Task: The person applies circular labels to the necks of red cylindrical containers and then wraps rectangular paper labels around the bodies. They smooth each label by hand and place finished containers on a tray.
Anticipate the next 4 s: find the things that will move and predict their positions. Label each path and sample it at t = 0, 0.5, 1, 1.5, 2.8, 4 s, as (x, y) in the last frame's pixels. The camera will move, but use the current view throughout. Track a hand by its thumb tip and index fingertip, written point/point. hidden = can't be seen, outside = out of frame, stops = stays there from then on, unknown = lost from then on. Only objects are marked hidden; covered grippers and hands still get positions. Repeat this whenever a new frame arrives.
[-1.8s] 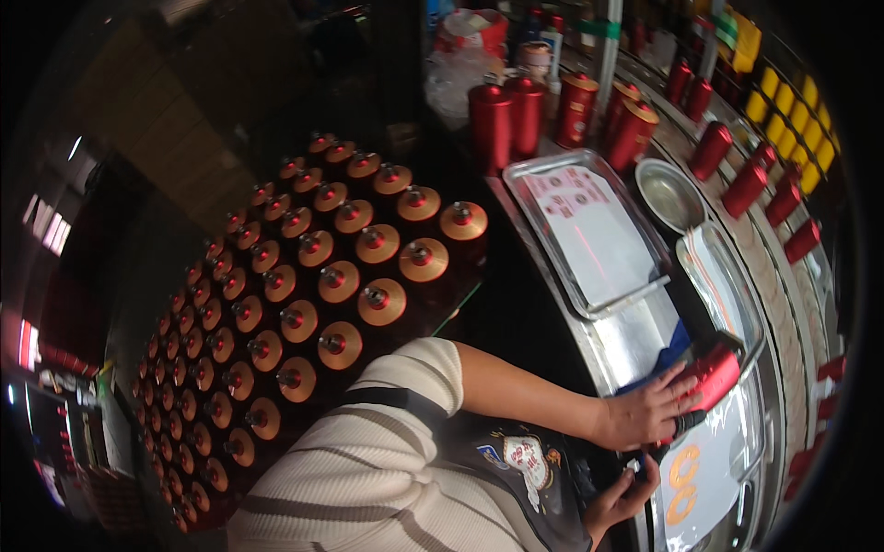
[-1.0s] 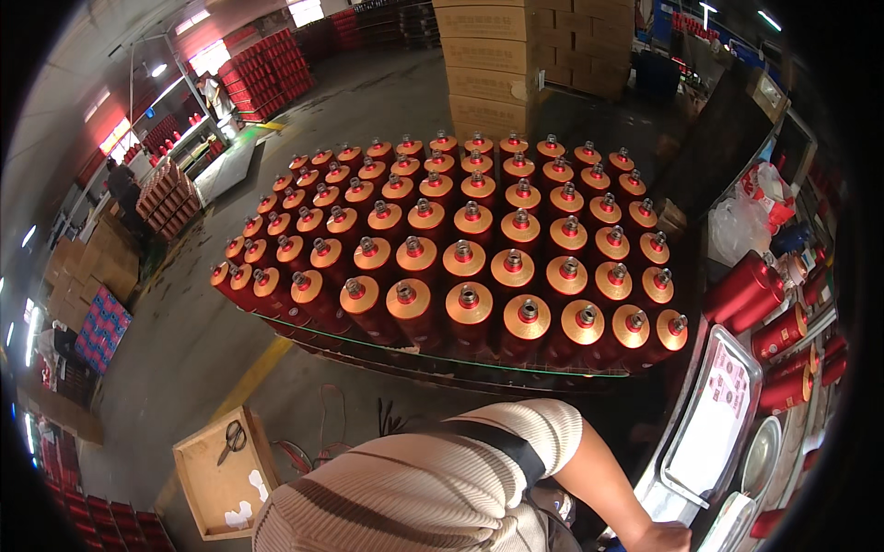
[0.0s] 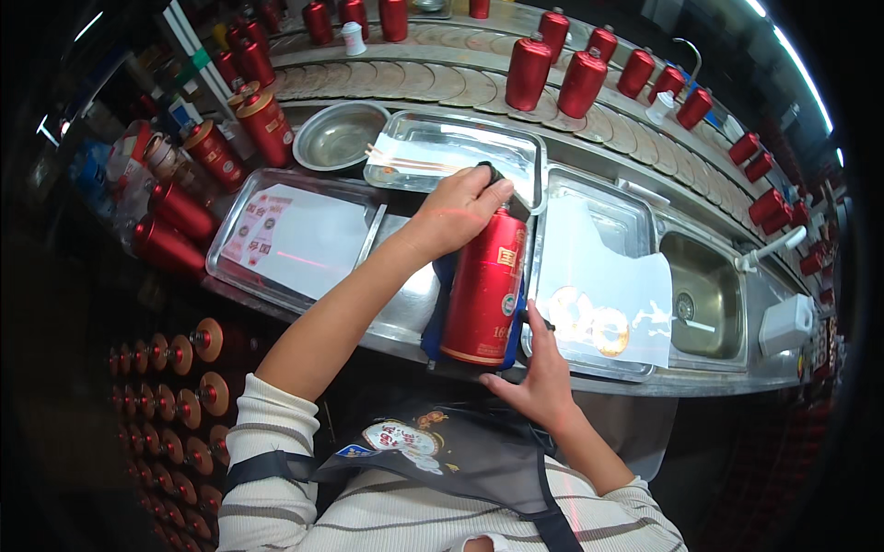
red bottle with gold top and body label: (486, 287) (519, 306) (214, 191) (181, 283) (193, 201) (191, 200)
red bottle with plain body: (182, 211) (182, 211) (182, 215) (181, 218) (330, 140) (363, 244)
dark blue scraper card: hidden hidden (368, 206) (189, 208) (362, 102) (582, 264)
left hand: (507, 181)/(490, 198) (524, 202)/(512, 203) (173, 130)/(169, 128) (147, 260)/(136, 267) (177, 169)/(165, 169) (379, 273)/(342, 211)
right hand: (485, 380)/(533, 303) (485, 381)/(542, 297) (356, 210)/(324, 147) (157, 205)/(156, 194) (306, 64)/(325, 62) (533, 202)/(543, 197)

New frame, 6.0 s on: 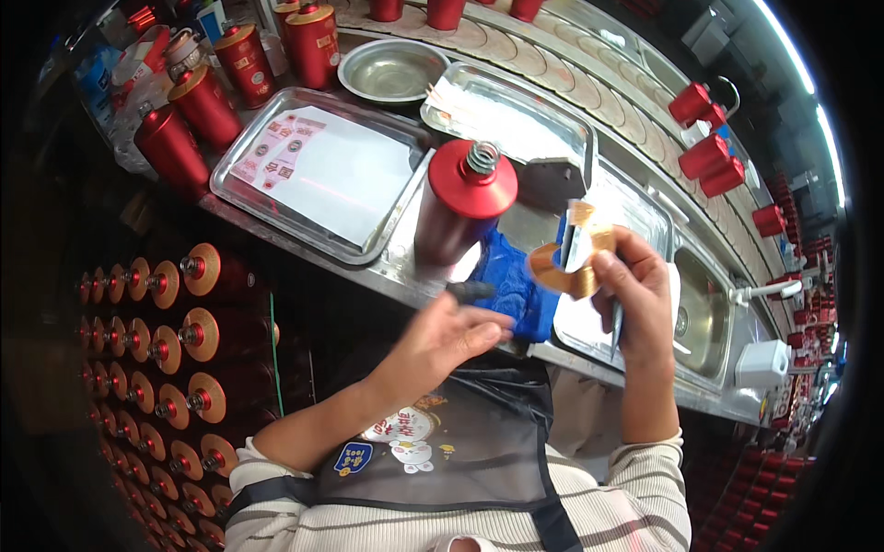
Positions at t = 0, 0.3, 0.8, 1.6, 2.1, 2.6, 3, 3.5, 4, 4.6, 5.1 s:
gold ring label: (569, 258) (514, 310) (482, 182) (459, 162) (460, 168) (468, 167) (462, 165) (459, 174) (469, 178) (482, 183) (466, 190)
dark blue scraper card: (616, 324) (572, 382) (557, 251) (526, 260) (527, 272) (523, 262) (523, 262) (521, 259) (518, 250) stops
left hand: (484, 323)/(485, 298) (473, 305)/(462, 253) (445, 187)/(427, 157) (464, 209)/(441, 159) (459, 200)/(437, 151) (459, 202)/(436, 149) (463, 201)/(436, 148) (450, 206)/(431, 203) (483, 242)/(450, 236) (485, 230)/(430, 161) (482, 254)/(435, 150)
right hand: (594, 257)/(580, 238) (553, 313)/(540, 271) (531, 176)/(533, 128) (503, 202)/(535, 135) (507, 197)/(532, 140) (503, 196)/(526, 136) (501, 196)/(526, 132) (498, 193)/(525, 131) (502, 186)/(515, 127) (486, 177)/(489, 116) (495, 185)/(509, 120)

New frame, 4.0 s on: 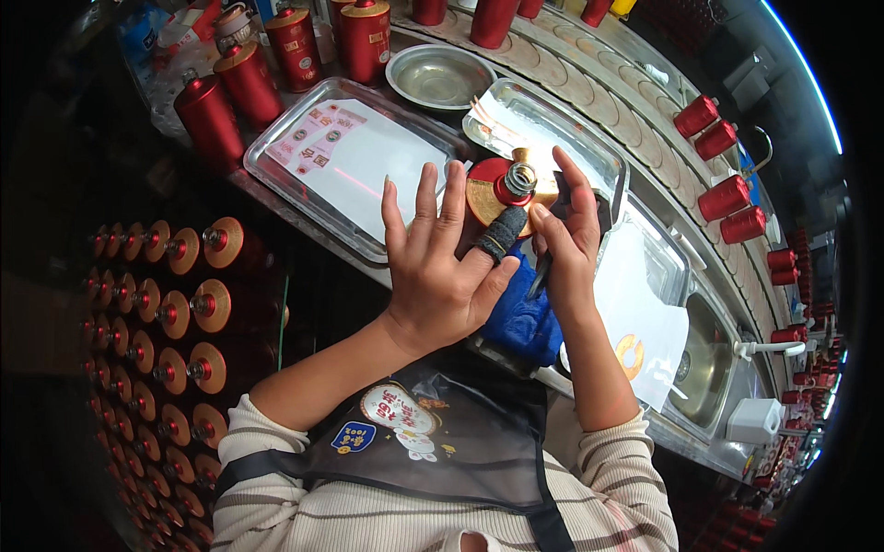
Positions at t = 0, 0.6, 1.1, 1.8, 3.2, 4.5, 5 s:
gold ring label: (508, 200) (497, 202) (495, 213) (497, 216) (492, 214) (491, 217) (496, 220)
dark blue scraper card: (540, 273) (542, 270) (544, 268) (553, 270) (539, 293) (548, 258) (575, 211)
left hand: (509, 261)/(477, 249) (511, 248)/(468, 173) (504, 272)/(474, 163) (488, 244)/(497, 159) (501, 241)/(496, 172) (494, 265)/(495, 171) (491, 269)/(501, 182)
right hand: (535, 209)/(555, 153) (521, 197)/(532, 138) (529, 207)/(551, 145) (542, 209)/(557, 166) (516, 225)/(523, 191) (540, 257)/(554, 221) (559, 202)/(569, 177)

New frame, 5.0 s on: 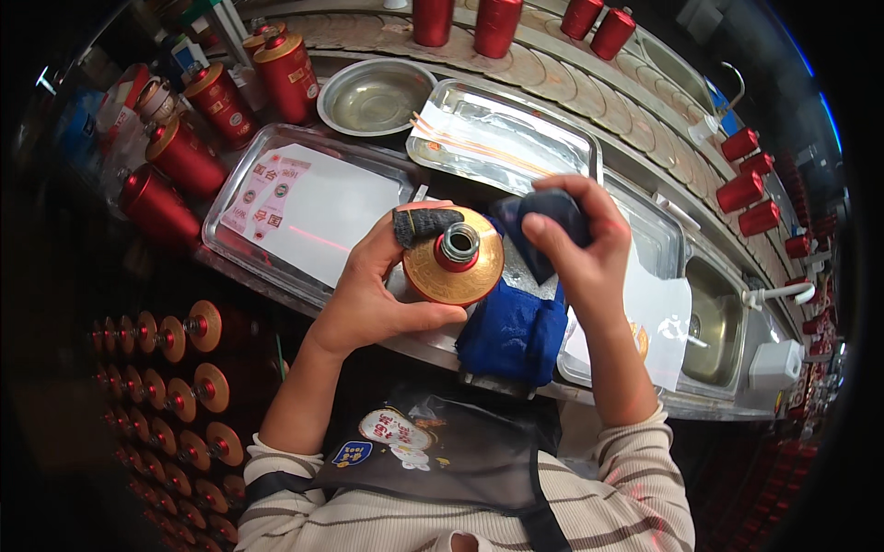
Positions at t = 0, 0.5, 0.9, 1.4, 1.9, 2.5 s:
red bottle with plain body: (450, 259) (466, 256) (483, 253) (491, 251) (489, 249) (481, 254)
gold ring label: (453, 262) (478, 255) (492, 239) (498, 237) (498, 238) (492, 245)
dark blue scraper card: (539, 232) (485, 315) (495, 288) (511, 286) (513, 283) (523, 290)
left hand: (458, 316)/(451, 218) (481, 293)/(456, 216) (499, 288)/(457, 223) (503, 299)/(452, 217) (515, 302)/(459, 207) (505, 305)/(440, 213)
right hand: (520, 226)/(526, 193) (497, 337)/(471, 319) (510, 309)/(483, 292) (514, 296)/(507, 278) (512, 294)/(509, 272) (512, 296)/(519, 280)

